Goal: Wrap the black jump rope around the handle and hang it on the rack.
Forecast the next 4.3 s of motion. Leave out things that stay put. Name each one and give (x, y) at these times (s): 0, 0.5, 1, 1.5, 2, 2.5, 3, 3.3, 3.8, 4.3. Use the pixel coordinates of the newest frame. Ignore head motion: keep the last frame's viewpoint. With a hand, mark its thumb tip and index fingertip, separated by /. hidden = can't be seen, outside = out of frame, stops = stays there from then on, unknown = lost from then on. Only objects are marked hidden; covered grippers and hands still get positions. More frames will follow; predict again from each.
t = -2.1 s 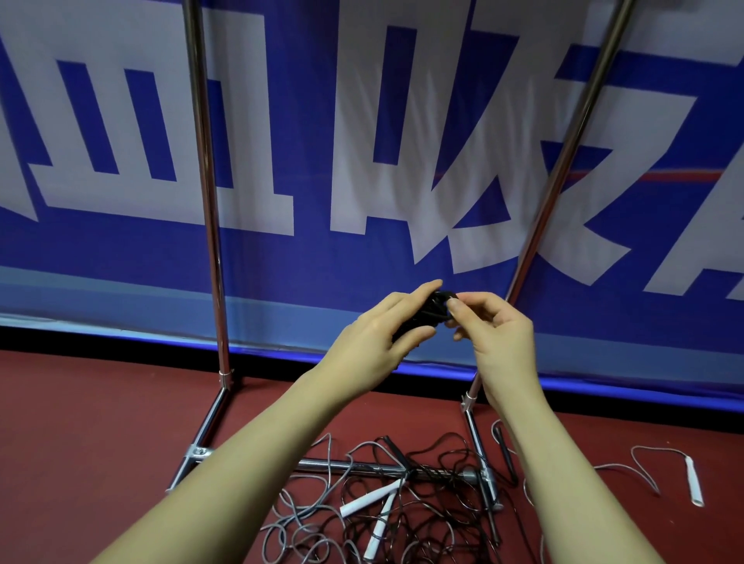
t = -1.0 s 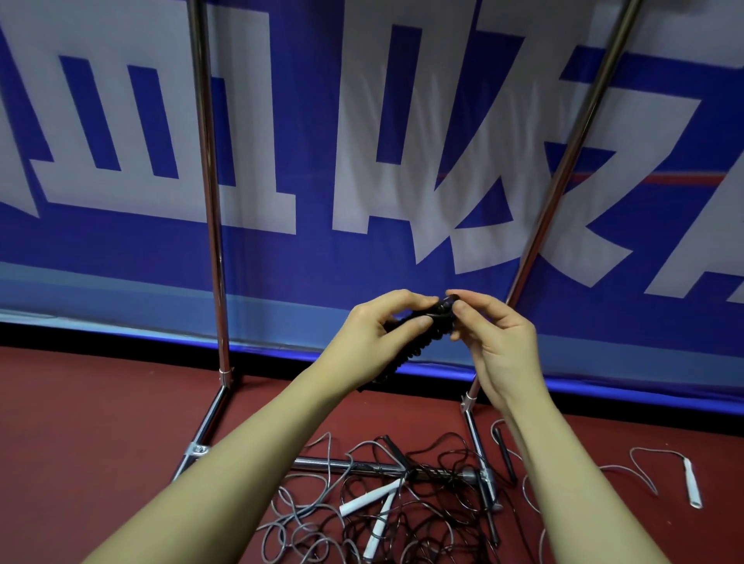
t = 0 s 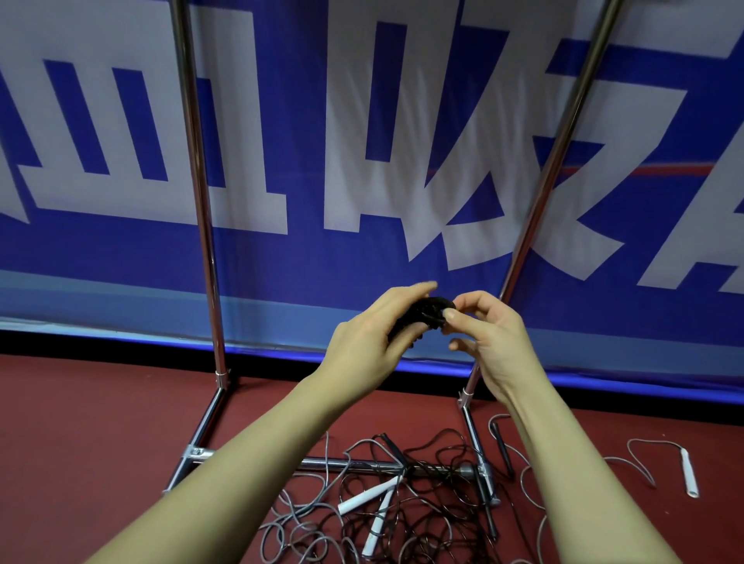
black jump rope: (421, 316) (428, 322) (431, 319) (419, 311) (426, 314) (425, 311) (423, 296) (427, 296) (433, 306) (426, 306)
left hand: (424, 323)/(437, 288) (427, 330)/(430, 319) (424, 324)/(426, 318) (413, 316)/(417, 313) (422, 319)/(425, 309) (422, 314)/(415, 316) (412, 300)/(414, 299) (414, 302)/(421, 295) (422, 309)/(430, 302) (424, 311)/(427, 286)
right hand: (444, 315)/(450, 311) (444, 323)/(450, 321) (443, 320)/(451, 322) (431, 308)/(438, 313) (439, 312)/(443, 317) (433, 309)/(436, 311) (430, 300)/(436, 295) (434, 299)/(438, 296) (442, 300)/(449, 304) (438, 305)/(447, 308)

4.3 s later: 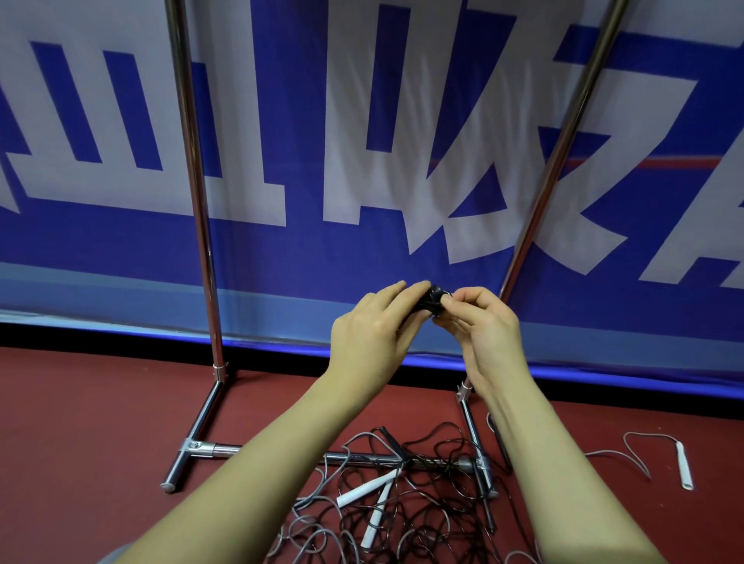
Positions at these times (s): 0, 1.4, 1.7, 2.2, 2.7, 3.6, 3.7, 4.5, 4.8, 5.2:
black jump rope: (429, 301) (421, 285) (432, 288) (422, 301) (430, 306) (430, 309) (432, 306) (418, 307) (413, 302) (406, 299)
left hand: (427, 307)/(430, 281) (417, 295)/(422, 260) (421, 301)/(431, 274) (411, 300)/(424, 279) (418, 305)/(432, 278) (414, 318)/(435, 289) (413, 314)/(431, 290) (415, 319)/(430, 284) (414, 305)/(418, 277) (414, 301)/(414, 278)
right hand: (441, 300)/(450, 303) (430, 291)/(438, 283) (438, 293)/(443, 288) (443, 295)/(443, 289) (446, 300)/(447, 295) (441, 310)/(443, 303) (443, 303)/(444, 299) (442, 305)/(446, 306) (433, 301)/(436, 302) (426, 302)/(426, 303)

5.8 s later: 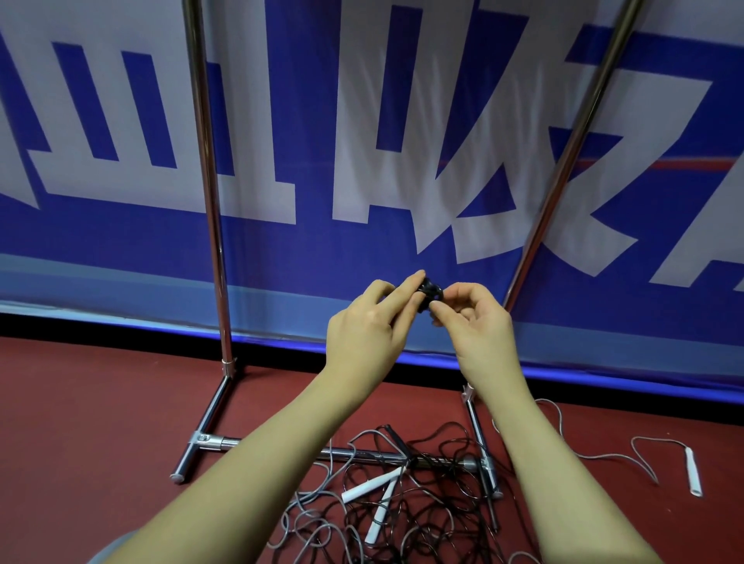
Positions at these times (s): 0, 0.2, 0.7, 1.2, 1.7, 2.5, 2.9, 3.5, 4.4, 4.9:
black jump rope: (425, 294) (423, 291) (422, 301) (428, 308) (405, 313) (409, 319) (378, 281) (320, 117) outside outside
left hand: (416, 294)/(419, 271) (422, 298)/(424, 269) (425, 312)/(415, 267) (435, 319)/(428, 270) (413, 330)/(404, 289) (412, 330)/(408, 280) (374, 294)/(358, 245) (250, 5)/outside outside outside
right hand: (431, 302)/(439, 296) (439, 297)/(443, 294) (442, 303)/(439, 295) (444, 308)/(447, 303) (436, 319)/(437, 334) (462, 280)/(464, 278) (417, 240)/(416, 232) outside outside outside

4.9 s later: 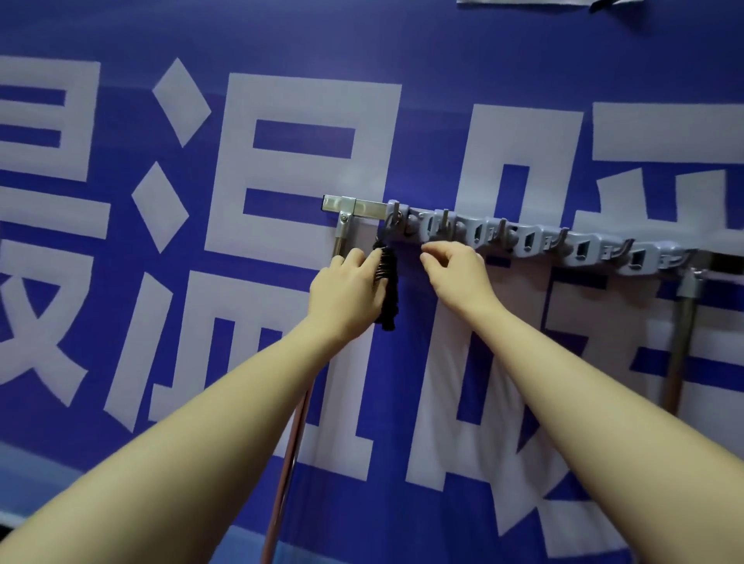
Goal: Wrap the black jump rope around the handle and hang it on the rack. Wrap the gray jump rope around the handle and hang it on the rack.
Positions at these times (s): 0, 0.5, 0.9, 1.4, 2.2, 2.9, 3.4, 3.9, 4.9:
black jump rope: (387, 285) (369, 271) (369, 271) (369, 271) (369, 271) (369, 271) hidden hidden hidden
left hand: (384, 274)/(379, 247) (436, 468)/(428, 428) outside outside outside outside outside outside outside
right hand: (425, 254)/(420, 247) (493, 487)/(480, 484) outside outside outside outside outside outside outside

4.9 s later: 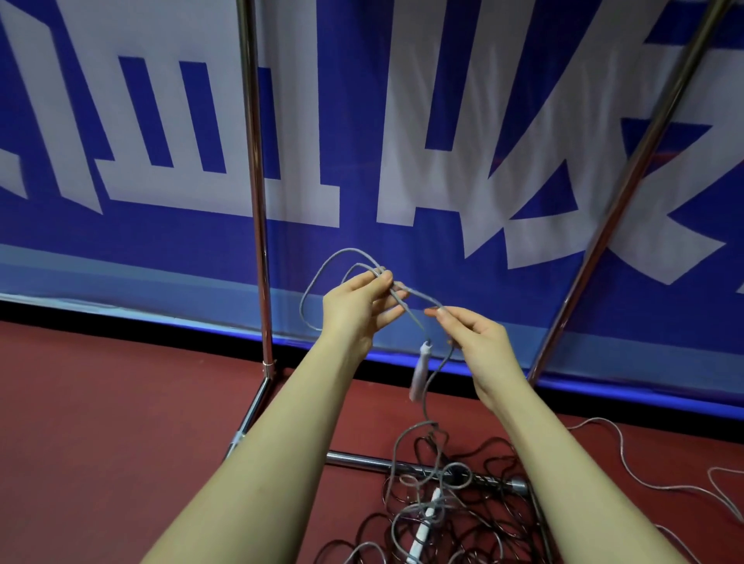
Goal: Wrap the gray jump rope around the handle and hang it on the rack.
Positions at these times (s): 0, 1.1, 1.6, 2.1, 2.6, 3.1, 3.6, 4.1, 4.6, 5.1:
gray jump rope with white handles: (407, 320) (406, 334) (424, 371) (446, 371) (428, 368) (408, 358) (445, 374) (445, 372) (453, 381) (448, 366)
left hand: (392, 276)/(392, 275) (407, 276)/(411, 271) (415, 326)/(420, 328) (456, 353)/(462, 345) (435, 306)/(441, 309) (409, 286)/(409, 289) (450, 338)/(441, 338) (447, 340)/(442, 334) (436, 309)/(457, 331) (457, 322)/(467, 327)
right hand: (439, 311)/(427, 310) (476, 300)/(423, 326) (487, 297)/(479, 299) (495, 296)/(493, 297) (456, 321)/(442, 325) (447, 324)/(438, 331) (485, 293)/(473, 298) (527, 286)/(523, 281) (530, 282)/(523, 286) (514, 282)/(499, 283)

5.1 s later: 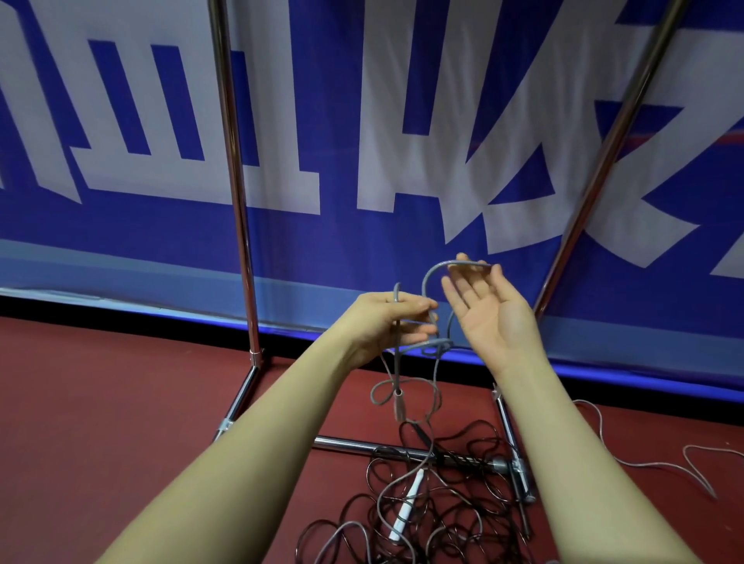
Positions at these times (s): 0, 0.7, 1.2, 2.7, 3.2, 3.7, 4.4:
gray jump rope with white handles: (418, 347) (389, 326) (384, 344) (368, 349) (402, 367) (373, 348) (388, 363)
left hand: (427, 304)/(436, 308) (386, 252)/(397, 254) (376, 258)/(402, 269) (385, 275)/(394, 289) (421, 328)/(428, 321) (382, 267)/(384, 268) (417, 313)/(425, 310)
right hand: (484, 264)/(468, 264) (446, 323)/(433, 312) (434, 291)/(426, 288) (420, 306)/(416, 299) (479, 269)/(475, 267) (412, 322)/(401, 319) (472, 277)/(468, 277)

